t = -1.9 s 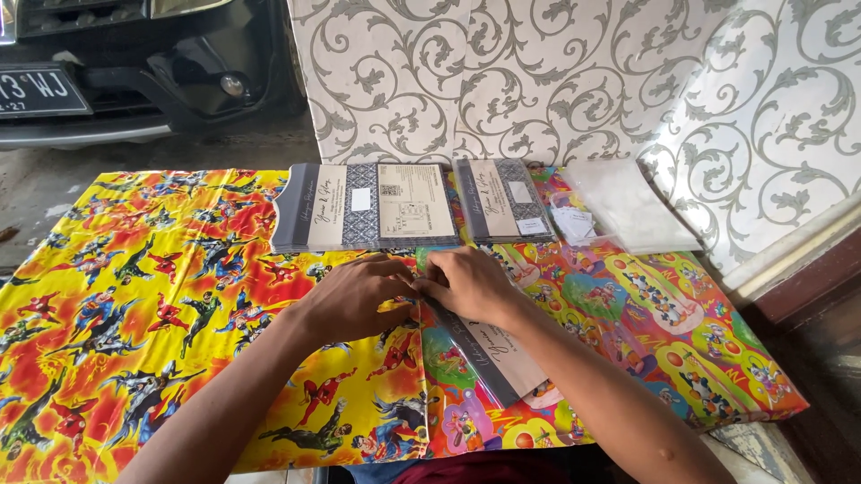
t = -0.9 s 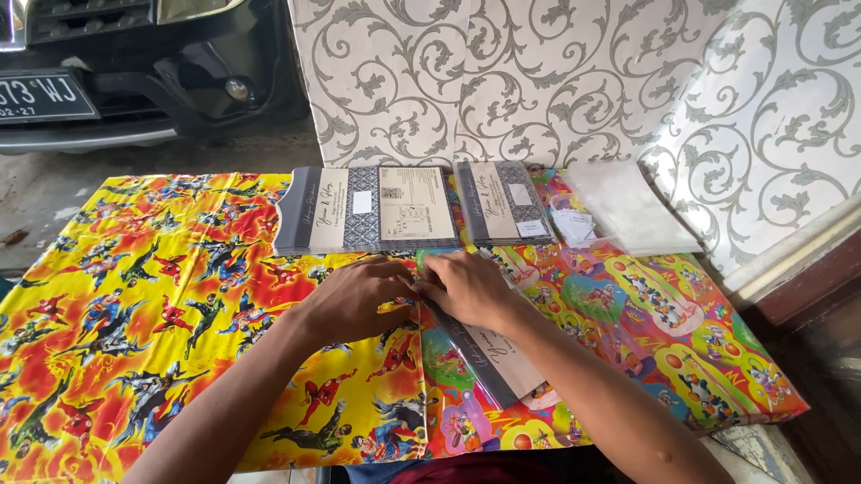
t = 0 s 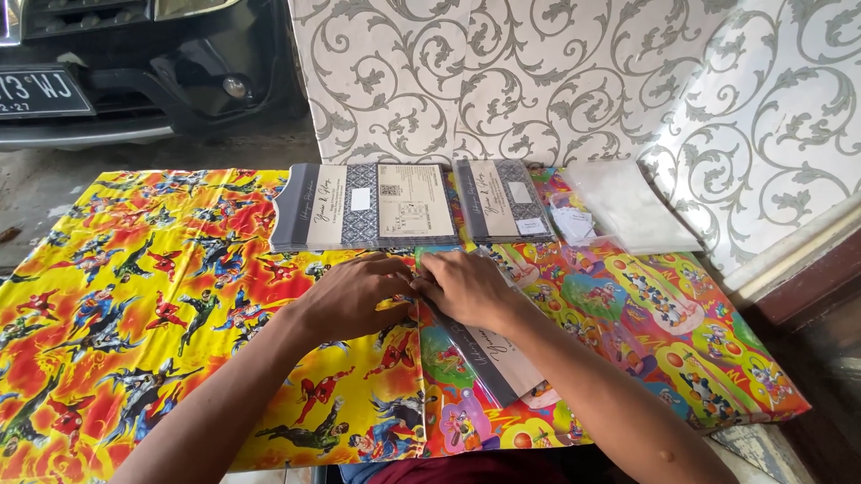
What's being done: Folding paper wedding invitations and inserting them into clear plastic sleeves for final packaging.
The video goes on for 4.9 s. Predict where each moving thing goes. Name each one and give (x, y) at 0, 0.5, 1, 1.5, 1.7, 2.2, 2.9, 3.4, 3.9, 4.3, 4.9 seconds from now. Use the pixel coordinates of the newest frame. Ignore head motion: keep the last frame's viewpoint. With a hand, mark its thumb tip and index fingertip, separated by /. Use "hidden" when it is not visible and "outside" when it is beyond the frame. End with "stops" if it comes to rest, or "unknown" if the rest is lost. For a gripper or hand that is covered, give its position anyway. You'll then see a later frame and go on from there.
right hand: (414, 284)/(437, 288) (412, 285)/(443, 284) (416, 280)/(457, 282) (466, 260)/(500, 258) (483, 254)/(507, 252) (411, 275)/(453, 277) (464, 257)/(495, 256) (482, 252)/(502, 252) (441, 255)/(469, 264) (407, 284)/(445, 287) (458, 257)/(491, 259)

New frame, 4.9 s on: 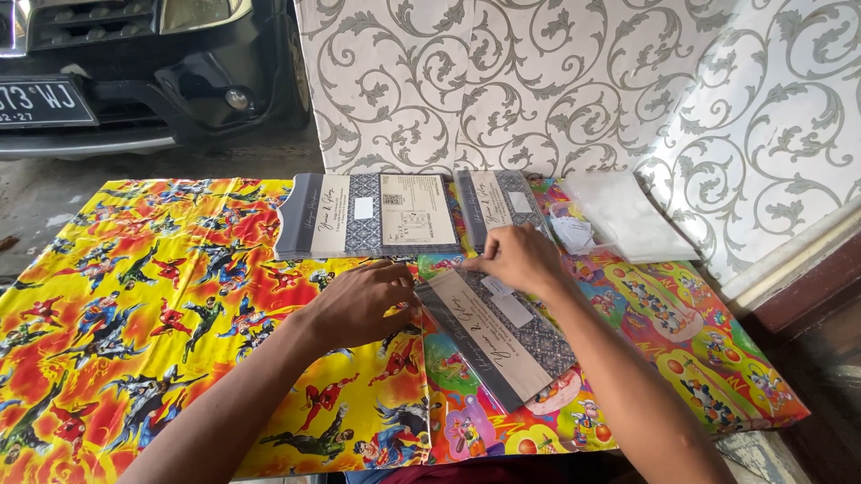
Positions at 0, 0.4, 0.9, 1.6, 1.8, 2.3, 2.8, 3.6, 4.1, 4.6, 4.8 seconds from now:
folded invitation in clear sleeve: (498, 333) (499, 334) (497, 336) (498, 342) (498, 338) (499, 335) (500, 334) (458, 276) (416, 223) (428, 207) (432, 209)
left hand: (414, 313)/(417, 306) (416, 314)/(418, 307) (419, 315)/(420, 305) (416, 316)/(417, 308) (419, 314)/(417, 309) (418, 315)/(417, 307) (416, 316)/(418, 307) (419, 260)/(377, 198) (376, 232)/(365, 192) (389, 243)/(387, 213) (378, 232)/(379, 201)
right hand: (462, 264)/(494, 266) (455, 262)/(484, 268) (432, 279)/(472, 280) (413, 295)/(455, 293) (424, 288)/(462, 286) (455, 268)/(489, 267) (475, 259)/(497, 270) (479, 218)/(493, 189) (466, 241)/(461, 225) (470, 233)/(470, 224) (449, 246)/(453, 228)

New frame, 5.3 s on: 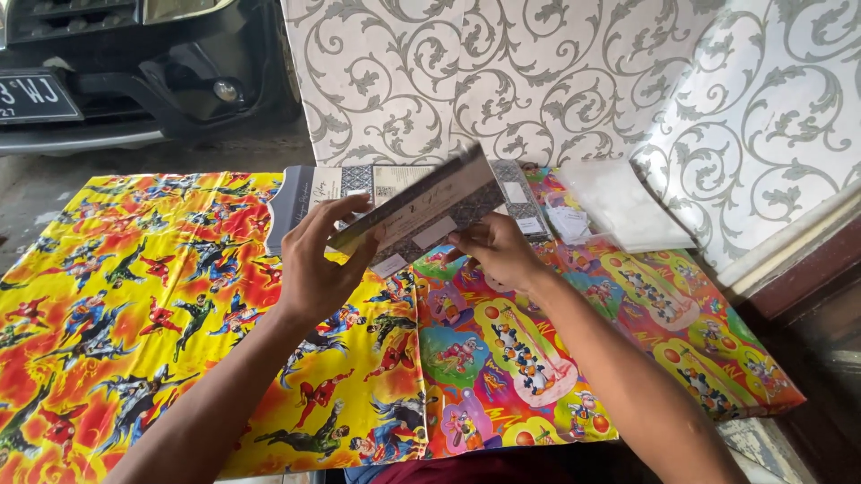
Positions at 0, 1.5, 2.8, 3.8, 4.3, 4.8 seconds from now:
folded invitation in clear sleeve: (420, 214) (493, 195) stops
paper invitation with scalloped flap: (361, 188) (361, 188) (360, 199) (420, 219) (410, 205) (422, 230)
left hand: (371, 232)/(366, 198) (361, 250)/(362, 216) (338, 222)/(345, 225) (331, 199)/(294, 162) (346, 215)/(342, 222) (349, 231)/(347, 208)
right hand: (452, 241)/(451, 231) (473, 234)/(487, 212) (459, 231)/(465, 199) (496, 184)/(494, 177) (478, 190)/(475, 191) (497, 204)/(492, 191)

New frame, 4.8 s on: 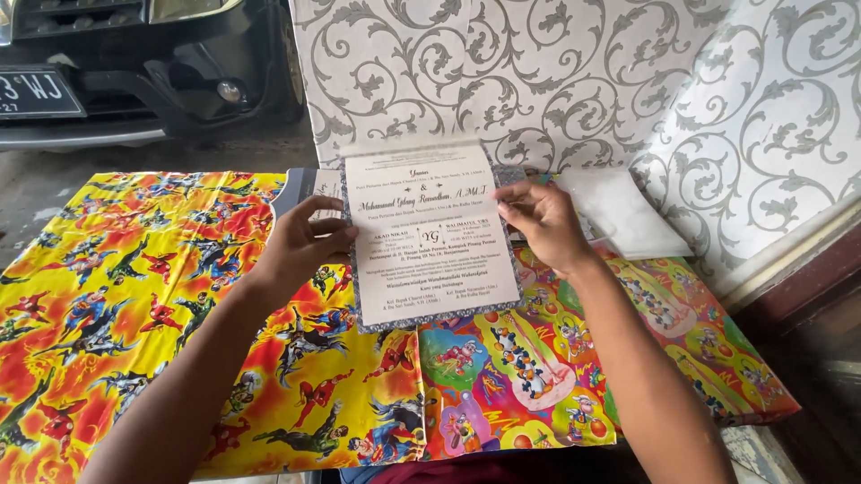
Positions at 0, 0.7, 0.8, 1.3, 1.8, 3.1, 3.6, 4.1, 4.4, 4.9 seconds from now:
paper invitation with scalloped flap: (425, 233) (424, 236) (424, 238) (417, 234) (419, 244) (417, 218) (419, 246) (418, 265) (419, 266) (422, 271)
left hand: (351, 233)/(350, 209) (348, 233)/(340, 201) (348, 233)/(336, 198) (345, 233)/(346, 204) (340, 255)/(360, 236) (357, 260)/(355, 258) (356, 256)/(329, 207) (364, 281)/(356, 231) (363, 282)/(356, 236) (363, 288)/(355, 245)
right hand: (499, 209)/(494, 196) (502, 221)/(484, 204) (503, 231)/(483, 207) (492, 236)/(475, 203) (489, 240)/(471, 213) (482, 255)/(485, 251) (483, 280)/(482, 266) (481, 274)/(479, 234) (481, 273)/(479, 236) (467, 264)/(481, 237)

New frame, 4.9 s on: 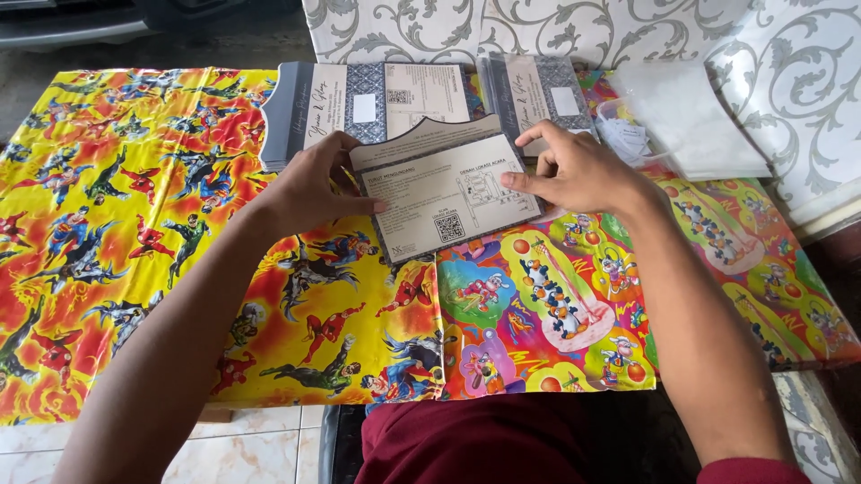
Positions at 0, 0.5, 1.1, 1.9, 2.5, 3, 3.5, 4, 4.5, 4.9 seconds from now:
left hand: (376, 209)/(365, 157) (380, 213)/(368, 163) (387, 218)/(368, 163) (389, 218)/(369, 166) (390, 219)/(371, 165) (382, 218)/(373, 164) (386, 218)/(377, 166) stops
right hand: (502, 181)/(520, 147) (501, 167)/(521, 151) (393, 259)/(432, 232) (390, 264)/(431, 230) (387, 270)/(428, 230) (387, 268)/(427, 230) (390, 273)/(428, 233) (385, 271)/(426, 232) (387, 271)/(428, 233) (396, 265)/(440, 237)

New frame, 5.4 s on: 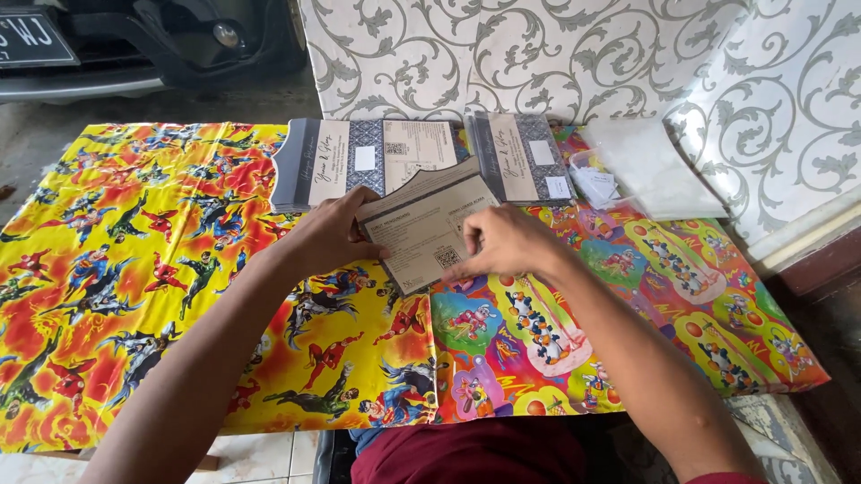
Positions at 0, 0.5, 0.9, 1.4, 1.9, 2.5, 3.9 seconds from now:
left hand: (387, 253)/(380, 206) (387, 255)/(381, 207) (383, 260)/(376, 210) (391, 249)/(381, 192) (410, 278)/(388, 203) stops
right hand: (445, 286)/(481, 263) (522, 228)/(542, 217) (523, 230)/(532, 216) (408, 305)/(433, 286) (389, 317)/(426, 289) (389, 317)/(440, 294) (513, 240)/(533, 232)

